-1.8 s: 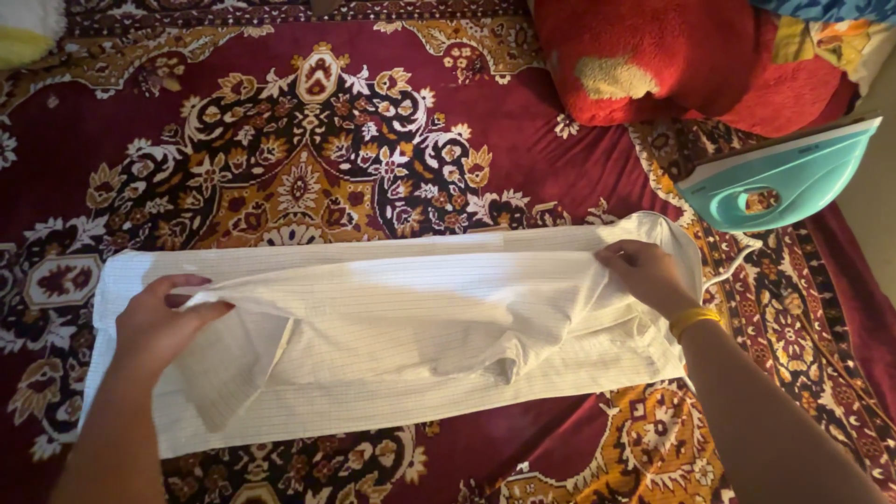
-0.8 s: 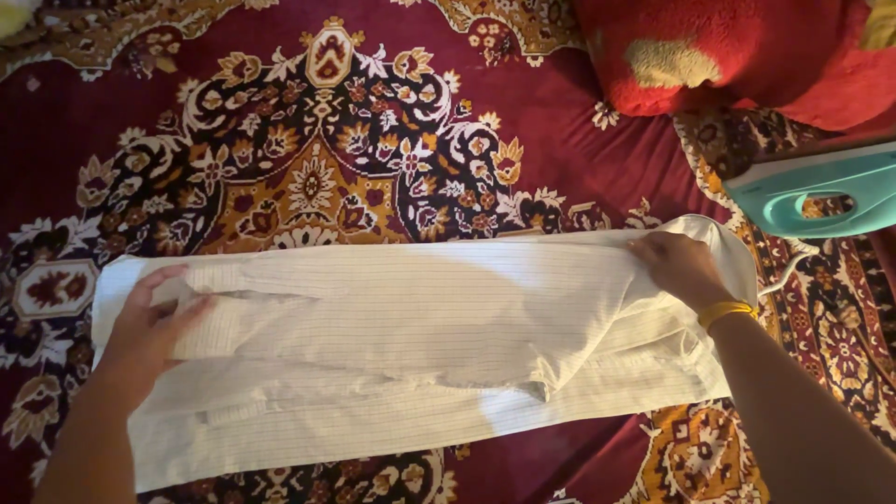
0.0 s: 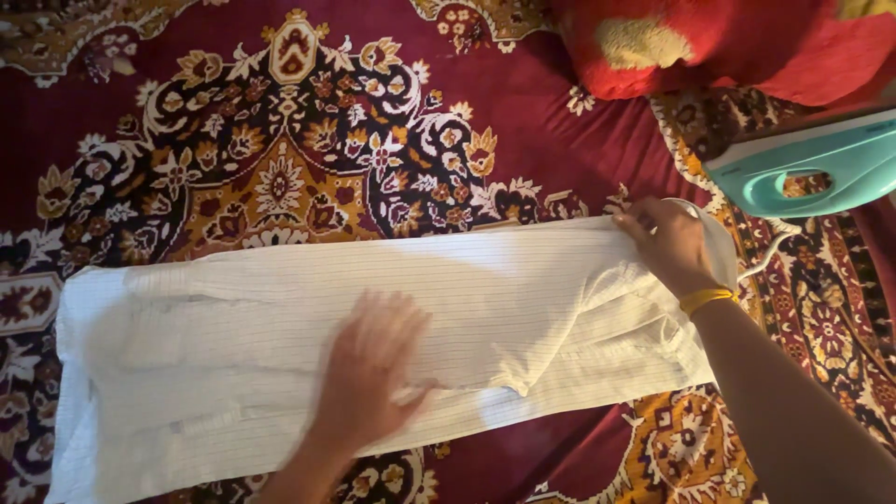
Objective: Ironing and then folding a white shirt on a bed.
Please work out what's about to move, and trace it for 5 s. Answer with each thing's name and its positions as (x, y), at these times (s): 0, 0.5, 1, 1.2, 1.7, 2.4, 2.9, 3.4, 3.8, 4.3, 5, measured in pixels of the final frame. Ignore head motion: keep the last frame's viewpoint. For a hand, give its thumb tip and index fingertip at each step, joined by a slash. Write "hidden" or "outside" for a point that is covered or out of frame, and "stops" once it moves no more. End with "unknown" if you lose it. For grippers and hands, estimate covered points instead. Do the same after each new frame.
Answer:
left hand: (433, 381)/(415, 312) (559, 382)/(553, 317) (537, 306)/(511, 238) (533, 295)/(505, 238) (540, 357)/(540, 307) (533, 363)/(517, 327) (476, 374)/(449, 331) (539, 352)/(537, 307) (539, 363)/(547, 310) (532, 286)/(510, 253) (537, 376)/(512, 373)
right hand: (619, 217)/(632, 214) (653, 243)/(655, 237) (634, 224)/(643, 220) (641, 228)/(652, 222) (621, 285)/(618, 270) (645, 240)/(653, 237) (642, 242)/(651, 241) (631, 256)/(621, 219) (642, 236)/(643, 227) (646, 245)/(629, 220) (638, 235)/(627, 214)

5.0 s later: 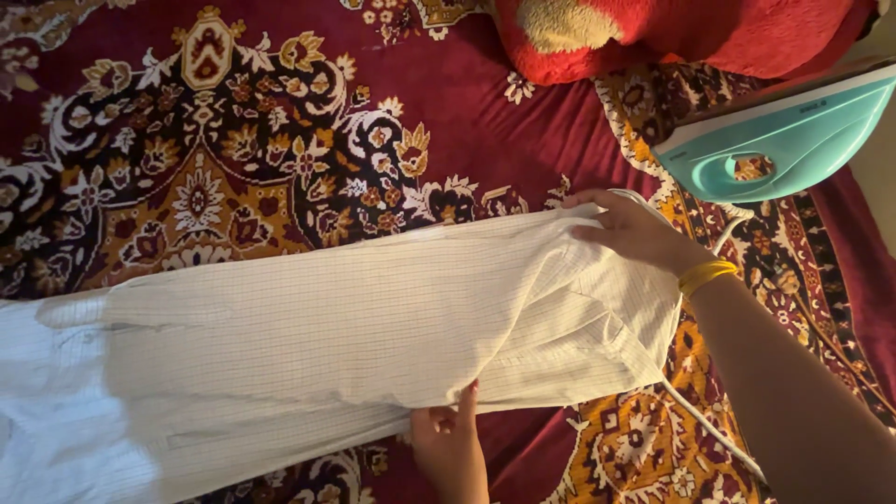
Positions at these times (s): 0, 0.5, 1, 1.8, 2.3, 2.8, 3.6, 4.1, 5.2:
white pinstriped shirt: (322, 354) (325, 356) (323, 359) (335, 357) (338, 361) (336, 369) (313, 378) (309, 380) (332, 380)
left hand: (471, 389)/(449, 385) (480, 370)/(483, 377) (501, 404)/(485, 397) (444, 403)/(438, 407) (216, 380)/(229, 386) (95, 405)/(100, 418) (481, 409)/(456, 337) (491, 398)/(528, 343) (472, 379)/(484, 336)
right hand: (571, 234)/(562, 211) (573, 226)/(566, 203) (573, 235)/(581, 211) (556, 235)/(562, 206) (536, 234)/(546, 206) (553, 235)/(566, 219) (608, 226)/(618, 222) (601, 239)/(629, 219) (545, 314)/(559, 292)

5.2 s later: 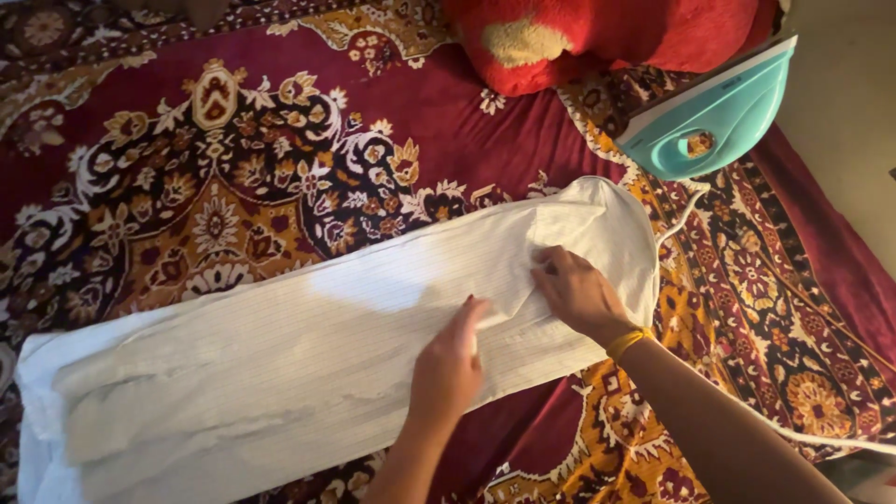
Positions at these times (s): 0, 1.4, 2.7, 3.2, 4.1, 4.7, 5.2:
white pinstriped shirt: (350, 357) (354, 363) (347, 353) (345, 351) (332, 334) (330, 384) (347, 389)
left hand: (473, 343)/(479, 301) (426, 363)/(435, 310) (157, 329)/(108, 312) (145, 353)/(112, 348) (335, 406)/(347, 380) outside/(348, 434) outside/(234, 466)
right hand: (529, 281)/(539, 263) (462, 384)/(477, 354) (573, 197)/(587, 171) (589, 176)/(592, 169) (448, 289)/(458, 265) outside/(447, 495) outside

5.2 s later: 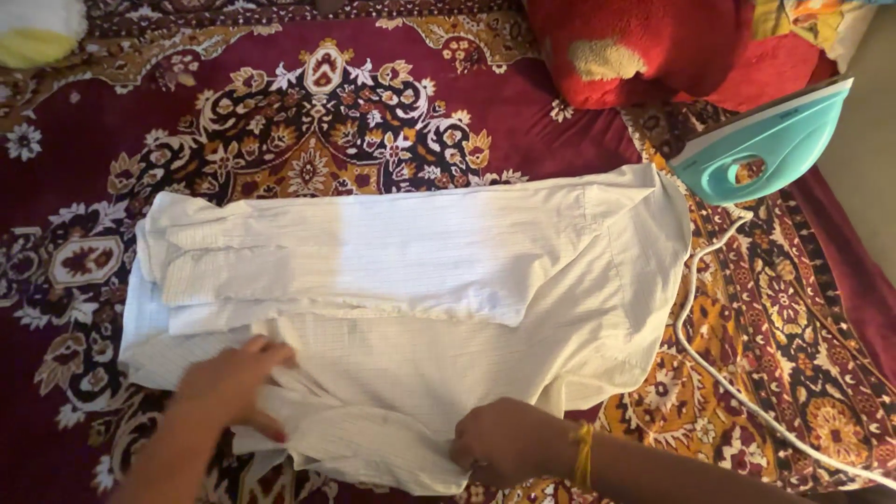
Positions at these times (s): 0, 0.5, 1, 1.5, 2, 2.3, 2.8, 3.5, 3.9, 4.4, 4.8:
white pinstriped shirt: (406, 319) (404, 299) (386, 269) (375, 264) (387, 261) (393, 266) (394, 248) (407, 250) (428, 228) (440, 215) (418, 247)
left hand: (287, 447)/(300, 368) (153, 417)/(140, 416) (144, 267)/(123, 277) (131, 278)/(123, 294) (141, 263)/(128, 271) (154, 292)/(139, 297) (147, 286)/(138, 282) (517, 186)/(471, 161) (463, 71)/(484, 46) (430, 39)/(455, 18) (390, 245)/(389, 241)
right hand: (475, 478)/(478, 465) (631, 311)/(606, 307) (598, 151)/(600, 131) (628, 275)/(619, 277) (634, 204)/(641, 200) (646, 278)/(660, 270) (652, 209)/(653, 205) (577, 220)/(589, 206) (605, 211)/(609, 187) (595, 190)/(596, 172) (610, 236)/(601, 228)

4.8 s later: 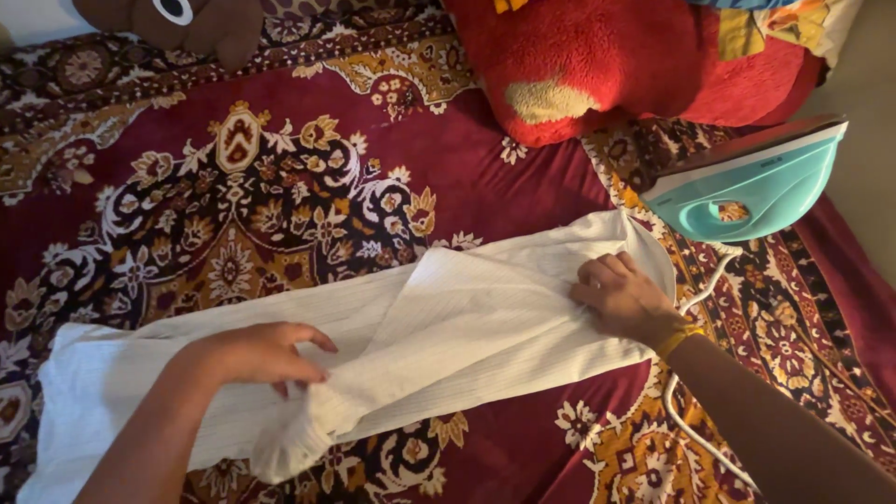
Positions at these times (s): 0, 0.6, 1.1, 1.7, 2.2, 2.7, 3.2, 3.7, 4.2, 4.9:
left hand: (330, 368)/(334, 348) (238, 358)/(223, 342) (212, 332)/(184, 320) (320, 364)/(316, 361) (252, 378)/(261, 361) (199, 371)/(155, 351) (157, 391)/(145, 361) (508, 335)/(498, 278) (516, 350)/(468, 268) (601, 354)/(592, 294)
right hand: (588, 303)/(576, 294) (457, 252)/(480, 248) (477, 258)/(497, 230) (514, 317)/(505, 243) (421, 277)/(426, 258) (444, 284)/(452, 257) (506, 322)/(517, 253) (621, 313)/(625, 292) (624, 325)/(636, 299) (750, 252)/(823, 246)

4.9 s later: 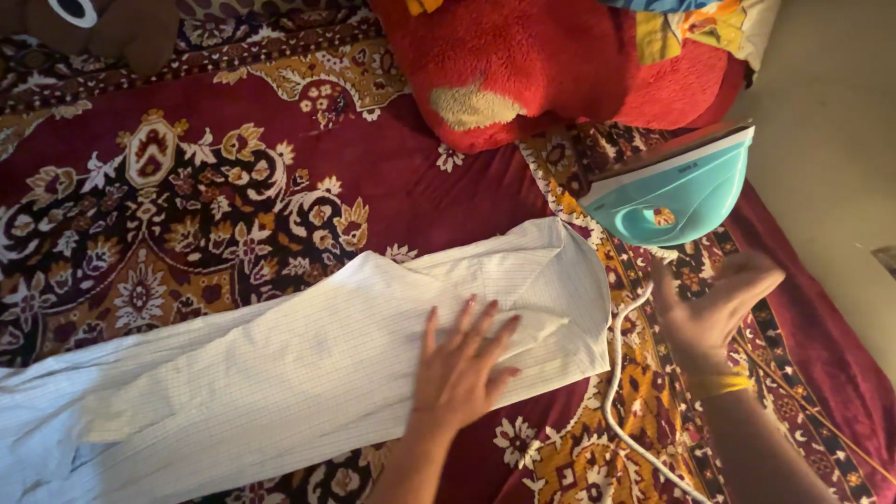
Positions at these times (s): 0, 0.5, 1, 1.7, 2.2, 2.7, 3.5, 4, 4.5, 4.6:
white pinstriped shirt: (297, 381) (291, 380) (291, 380) (291, 380) (256, 395) (263, 403) (248, 404) stops
teal electric iron: (673, 192) (651, 189) (312, 373) (287, 376) (283, 380) (268, 391) (371, 349) (360, 350) (397, 335) (398, 330)
left hand: (519, 371)/(508, 311) (397, 346)/(375, 308) (164, 435)/(129, 393) (166, 439)/(114, 396) (54, 430)/(0, 424) (49, 442)/(29, 434) (197, 409)/(184, 367) (255, 380)/(228, 345) (292, 375)/(264, 335) (291, 380)/(263, 340)
right hand: (653, 264)/(715, 257) (642, 226)/(669, 211) (297, 410)/(315, 366) (259, 411)/(296, 353) (256, 419)/(292, 362) (238, 433)/(281, 378) (335, 349)/(385, 327) (328, 371)/(367, 344) (366, 344)/(401, 315) (369, 337)/(403, 309)

